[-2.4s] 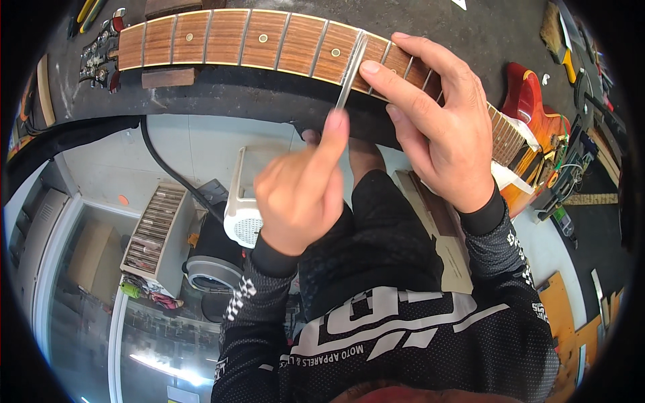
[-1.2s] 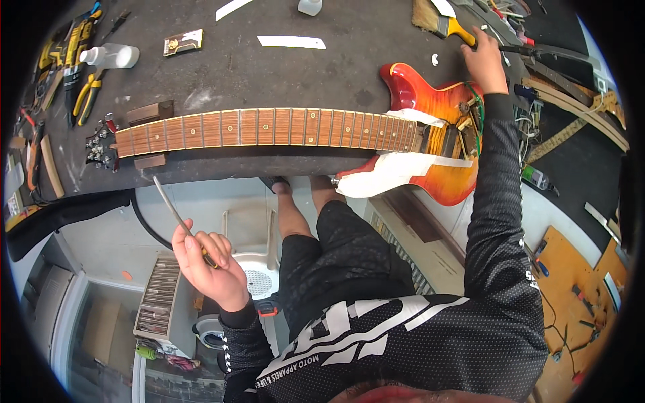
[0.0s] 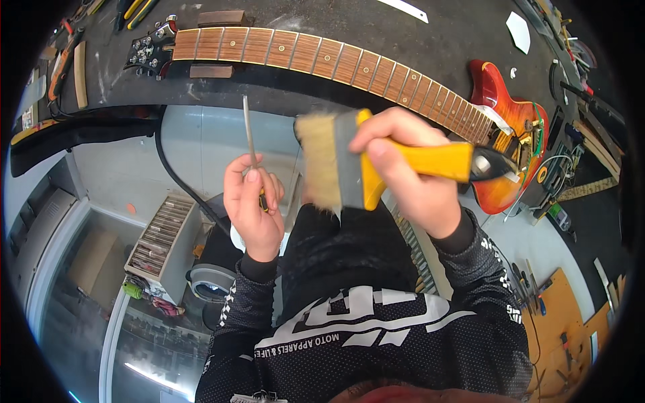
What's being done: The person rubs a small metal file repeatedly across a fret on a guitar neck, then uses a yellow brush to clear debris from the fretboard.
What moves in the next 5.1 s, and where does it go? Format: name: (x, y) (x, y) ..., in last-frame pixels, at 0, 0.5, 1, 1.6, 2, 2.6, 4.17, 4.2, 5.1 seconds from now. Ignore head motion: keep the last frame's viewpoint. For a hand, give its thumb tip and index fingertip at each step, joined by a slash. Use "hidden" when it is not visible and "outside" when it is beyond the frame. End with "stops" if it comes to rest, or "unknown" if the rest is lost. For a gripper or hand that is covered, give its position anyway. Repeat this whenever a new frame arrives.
small metal file with yellow-black handle: (253, 156) (235, 155) (239, 145) (328, 104) (338, 87) (333, 102) (337, 73) (340, 66) (255, 84)
yellow-handled paintbrush: (388, 159) (452, 101) (513, 96) (525, 53) (498, 37) stops
left hand: (249, 168)/(260, 153) (233, 169)/(244, 152) (236, 160)/(248, 141) (316, 134)/(308, 106) (328, 120)/(335, 93) (325, 131)/(335, 99) (328, 115)/(342, 80) (328, 116)/(342, 80) (246, 96)/(265, 66)
right hand: (372, 136)/(362, 133) (470, 87)/(444, 79) (529, 93)/(517, 73) (516, 54)/(522, 39) (458, 69)/(451, 46) (386, 104)/(349, 77) (382, 108)/(346, 77) (383, 107)/(347, 75) (373, 94)/(363, 49)

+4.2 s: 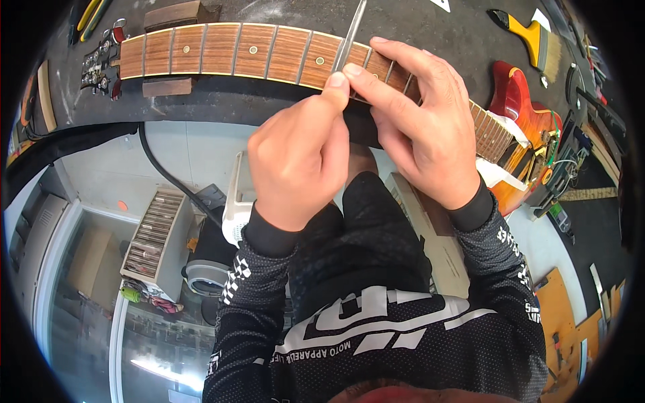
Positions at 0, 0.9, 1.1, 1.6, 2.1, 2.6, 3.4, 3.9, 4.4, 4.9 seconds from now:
small metal file with yellow-black handle: (340, 63) (223, 105) (299, 98) (331, 121) (334, 123) (329, 126) (348, 88) (338, 116) (323, 142) (347, 92)
left hand: (323, 126)/(342, 84) (212, 124)/(234, 78) (294, 132)/(281, 98) (317, 157)/(323, 136) (323, 150)/(335, 126) (320, 154)/(328, 141) (328, 139)/(342, 116) (324, 150)/(341, 118) (307, 169)/(318, 156) (328, 137)/(345, 106)
right hand: (392, 115)/(349, 79) (381, 103)/(373, 45) (400, 97)/(387, 44) (409, 119)/(366, 86) (410, 120)/(366, 86) (409, 119)/(366, 89) (409, 114)/(368, 89) (405, 114)/(369, 89) (397, 118)/(372, 90) (397, 114)/(371, 90)

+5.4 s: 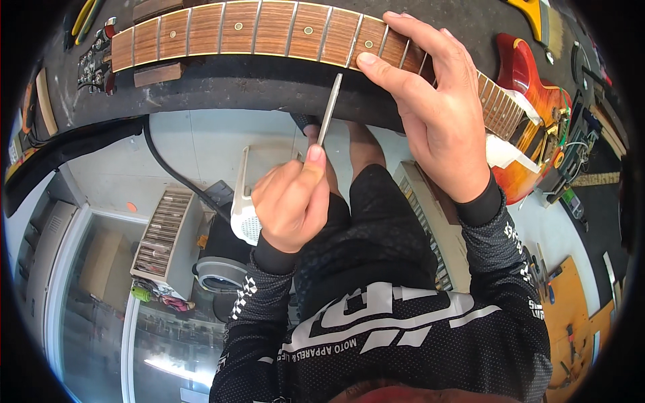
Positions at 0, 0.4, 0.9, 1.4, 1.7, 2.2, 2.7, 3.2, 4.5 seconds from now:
small metal file with yellow-black handle: (324, 133) (324, 126) (336, 80) (322, 127) (340, 62) (332, 96) (338, 66) (332, 94) (338, 70)
left hand: (309, 157)/(320, 142) (311, 152)/(320, 137) (324, 129)/(335, 94) (309, 155)/(318, 141) (326, 118)/(338, 86) (321, 129)/(334, 92) (323, 120)/(340, 82) (321, 128)/(336, 84) (322, 115)/(333, 103)
right hand: (412, 89)/(363, 62) (410, 89)/(362, 61) (408, 87)/(362, 62) (408, 88)/(363, 64) (404, 88)/(365, 59) (401, 89)/(365, 51) (397, 88)/(364, 52) (396, 90)/(364, 55) (394, 97)/(359, 56)

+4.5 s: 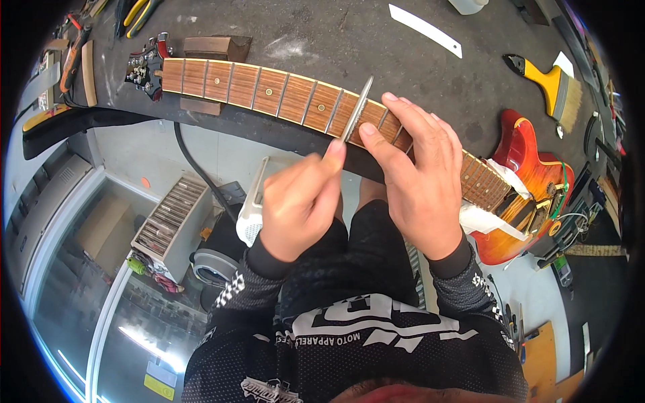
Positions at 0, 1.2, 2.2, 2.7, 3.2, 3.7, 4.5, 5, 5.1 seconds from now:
small metal file with yellow-black handle: (348, 132) (342, 148) (342, 146) (327, 167) (353, 126) (363, 192) (357, 138) (353, 143) (360, 122)
left hand: (328, 166)/(336, 160) (328, 179)/(339, 157) (329, 178)/(340, 156) (315, 193)/(319, 179) (335, 168)/(345, 146) (349, 214)/(344, 198) (341, 169)/(351, 146) (335, 177)/(348, 153) (340, 169)/(354, 143)
right hand: (389, 162)/(364, 127) (396, 153)/(372, 123) (394, 150)/(376, 122) (395, 150)/(374, 121) (390, 151)/(372, 122) (397, 166)/(392, 138) (402, 153)/(389, 120) (411, 153)/(362, 130) (411, 153)/(362, 129)

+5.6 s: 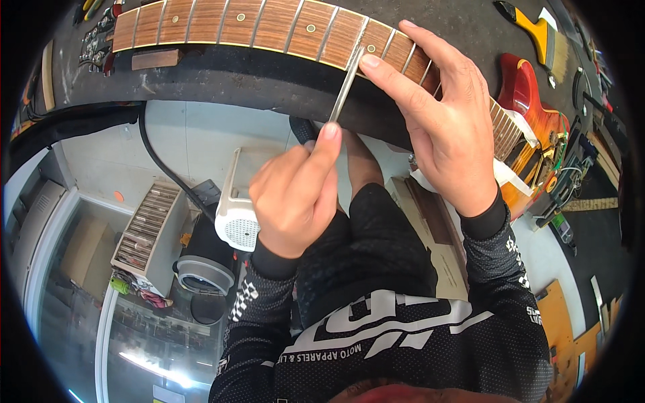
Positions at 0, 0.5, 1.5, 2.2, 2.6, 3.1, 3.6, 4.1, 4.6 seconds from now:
small metal file with yellow-black handle: (337, 112) (353, 62) (331, 133) (355, 58) (357, 56) (343, 95) (334, 133) (350, 83) (330, 144)
left hand: (325, 148)/(341, 106) (330, 131)/(350, 85) (315, 168)/(333, 141) (334, 128)/(353, 84) (334, 120)/(354, 77) (327, 138)/(346, 98) (319, 172)/(334, 142) (331, 137)/(348, 99) (315, 173)/(330, 149)

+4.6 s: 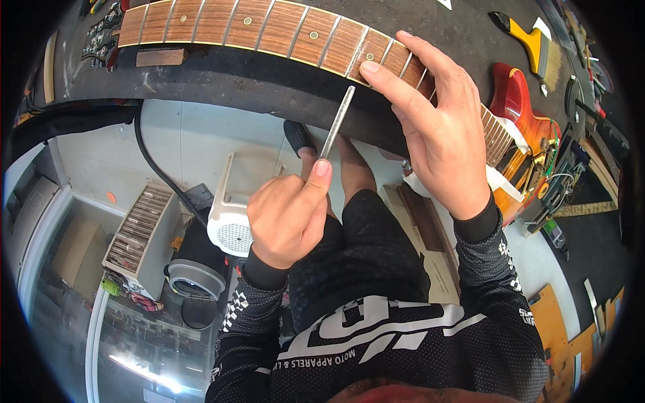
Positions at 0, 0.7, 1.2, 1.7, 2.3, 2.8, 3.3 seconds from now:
small metal file with yellow-black handle: (326, 148) (341, 102) (327, 142) (337, 120) (346, 89) (348, 75) (336, 112)
left hand: (311, 176)/(328, 152) (326, 139)/(344, 102) (311, 172)/(326, 153) (324, 151)/(343, 112) (330, 133)/(352, 93) (327, 134)/(349, 90) (324, 147)/(344, 111)

